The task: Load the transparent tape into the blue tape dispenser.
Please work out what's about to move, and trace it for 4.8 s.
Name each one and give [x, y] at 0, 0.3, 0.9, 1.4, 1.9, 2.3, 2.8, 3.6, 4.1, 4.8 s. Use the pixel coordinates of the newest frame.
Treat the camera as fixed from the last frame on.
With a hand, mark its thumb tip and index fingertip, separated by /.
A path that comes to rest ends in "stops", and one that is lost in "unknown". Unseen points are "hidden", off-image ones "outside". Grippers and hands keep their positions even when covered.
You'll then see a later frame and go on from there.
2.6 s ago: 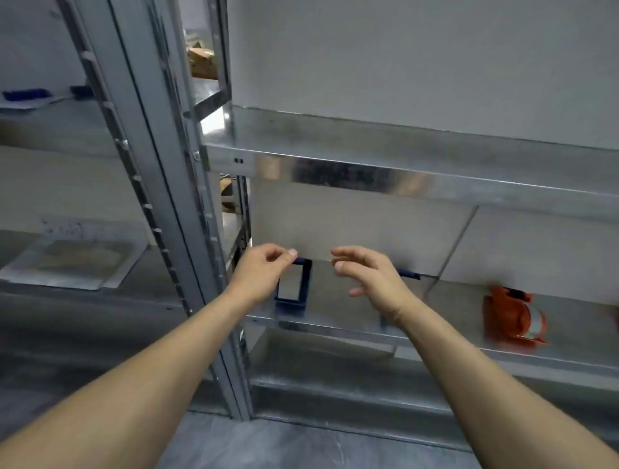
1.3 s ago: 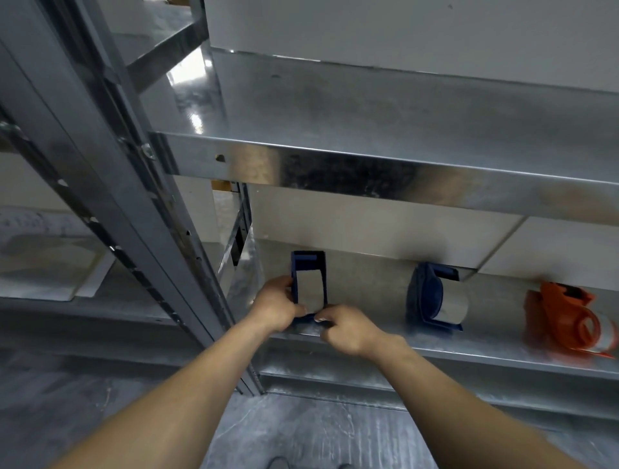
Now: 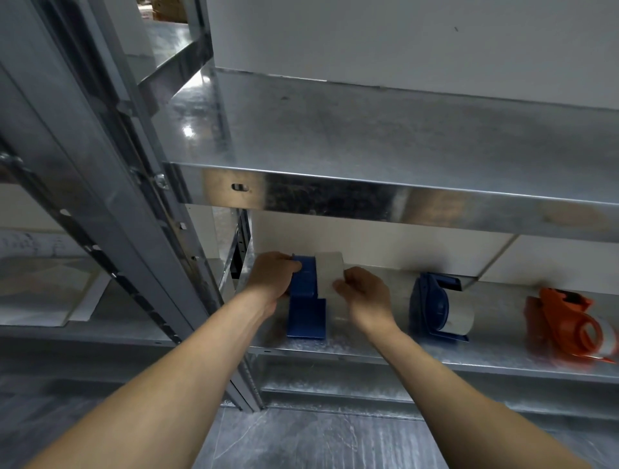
whitish tape roll: [330, 274] [367, 299] [362, 311] [377, 307] stops
left hand: [299, 266]/[302, 265] [299, 266]/[303, 265] [304, 261]/[306, 264] [338, 240]/[322, 228] [498, 297]/[462, 270] outside outside outside outside outside
right hand: [339, 282]/[347, 294] [373, 311]/[364, 307] [359, 287]/[357, 295] [425, 257]/[397, 246] outside/[560, 324] outside outside outside outside outside

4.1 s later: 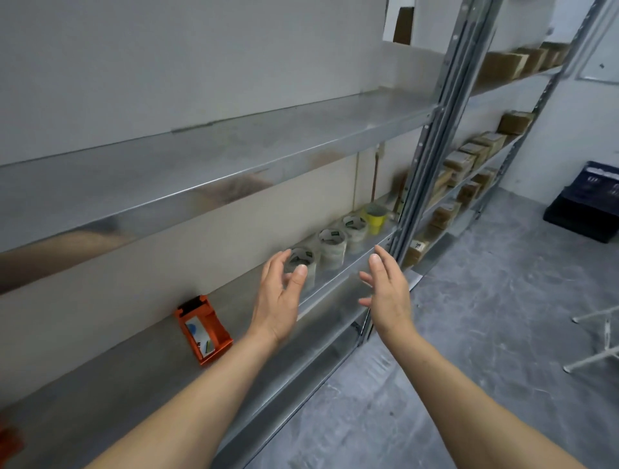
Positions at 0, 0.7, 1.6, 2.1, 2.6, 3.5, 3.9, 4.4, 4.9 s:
transparent tape roll: [302, 264] [302, 264] [299, 266] [304, 271] [297, 230] [268, 244] [215, 321] outside hidden
left hand: [302, 264]/[293, 246] [309, 215]/[303, 211] [302, 216]/[283, 220] [313, 212]/[293, 219] [308, 219]/[297, 210] [272, 237]/[253, 236] [183, 350]/[166, 345] unknown
right hand: [373, 254]/[376, 242] [338, 233]/[338, 220] [323, 273]/[313, 268] [328, 268]/[322, 272] [309, 207]/[301, 216] [282, 232]/[283, 232] [222, 288]/[212, 313] outside unknown

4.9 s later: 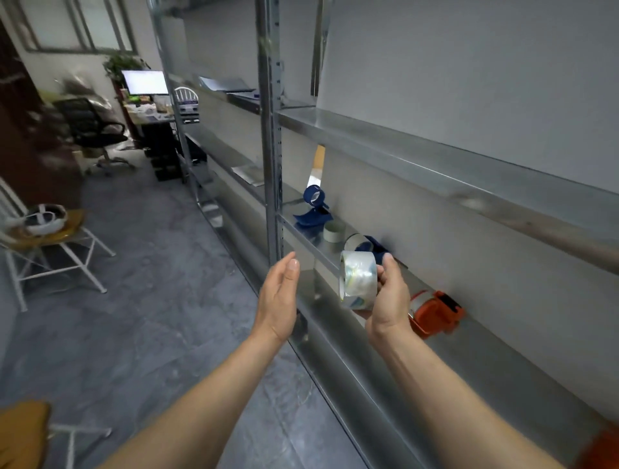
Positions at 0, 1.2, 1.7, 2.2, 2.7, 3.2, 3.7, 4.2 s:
blue tape dispenser: [313, 209] [313, 209] [313, 209] [313, 209] [312, 214] [312, 224] [312, 221] [321, 225]
transparent tape roll: [358, 279] [304, 192] [309, 190] [325, 197] [324, 203] [312, 193] [313, 192] [311, 206]
left hand: [295, 259]/[297, 248] [255, 166]/[268, 177] [267, 158]/[278, 168] [301, 164]/[308, 170] [315, 172]/[320, 183] [313, 188]/[321, 187] [316, 189]/[315, 186] [307, 208]/[309, 211]
right hand: [382, 253]/[356, 264] [314, 190]/[307, 189] [315, 189]/[311, 189] [329, 197]/[325, 198] [329, 203]/[329, 203] [317, 193]/[314, 192] [319, 193]/[321, 188] [313, 206]/[309, 209]

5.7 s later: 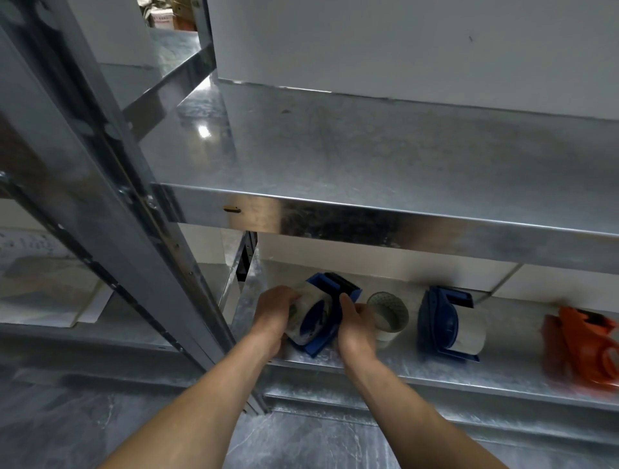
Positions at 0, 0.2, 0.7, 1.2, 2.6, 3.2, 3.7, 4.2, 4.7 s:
blue tape dispenser: [324, 311] [330, 302] [340, 299] [334, 310] [325, 319] [329, 313] [341, 306] [339, 304] [327, 304]
transparent tape roll: [309, 314] [309, 306] [309, 302] [324, 286] [324, 288] [321, 286] [329, 283] [334, 279] [327, 280]
left hand: [296, 294]/[307, 297] [291, 289]/[298, 290] [291, 273]/[300, 277] [320, 253]/[323, 267] [323, 286]/[327, 283] [319, 277]/[324, 275] [316, 285]/[320, 282] [320, 279]/[329, 282] [320, 261]/[323, 267]
right hand: [341, 292]/[337, 309] [355, 291]/[341, 291] [352, 322]/[340, 290] [323, 331]/[329, 304] [316, 329]/[320, 322] [307, 337]/[317, 317] [323, 340]/[330, 318] [323, 338]/[330, 315] [321, 339]/[324, 316]

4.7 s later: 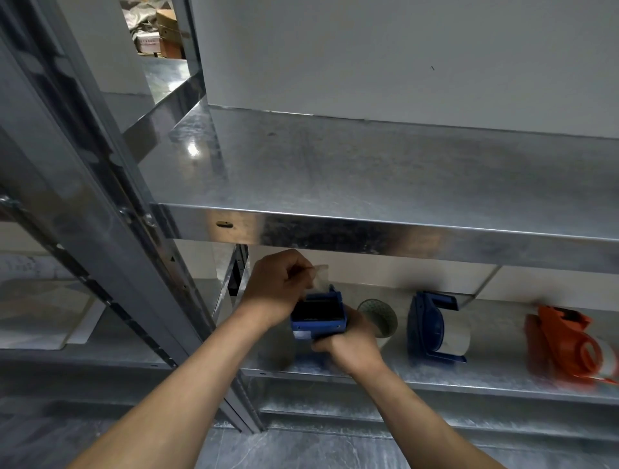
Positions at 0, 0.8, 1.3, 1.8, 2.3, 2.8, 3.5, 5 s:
left hand: [309, 271]/[313, 277] [306, 266]/[309, 273] [312, 261]/[319, 270] [315, 254]/[321, 269] [322, 254]/[329, 266] [300, 248]/[309, 260] [302, 245]/[312, 259] [316, 269]/[321, 272]

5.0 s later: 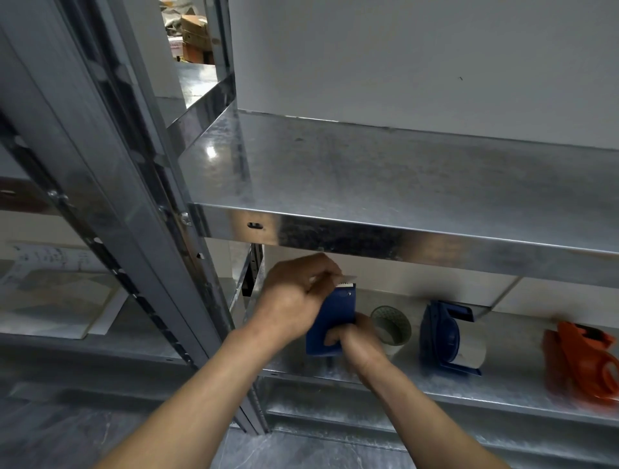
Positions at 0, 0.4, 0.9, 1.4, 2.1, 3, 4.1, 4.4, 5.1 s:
blue tape dispenser: [332, 317] [328, 316] [332, 301] [342, 300] [327, 289] [316, 324] [297, 323] stops
transparent tape roll: hidden hidden hidden [317, 309] [313, 297] [316, 329] [295, 328] stops
left hand: [335, 273]/[340, 277] [328, 303]/[332, 305] [326, 299]/[327, 274] [317, 294]/[322, 289] [302, 275]/[306, 279] [319, 324]/[320, 309] [290, 318]/[300, 305] [287, 324]/[299, 308] [283, 331]/[297, 308]
right hand: [324, 342]/[324, 333] [328, 330]/[328, 324] [339, 278]/[323, 288] [362, 272]/[336, 283] [333, 267]/[340, 271] [319, 323]/[312, 313] [309, 327]/[305, 324] [309, 325]/[308, 317] [306, 330]/[301, 317]

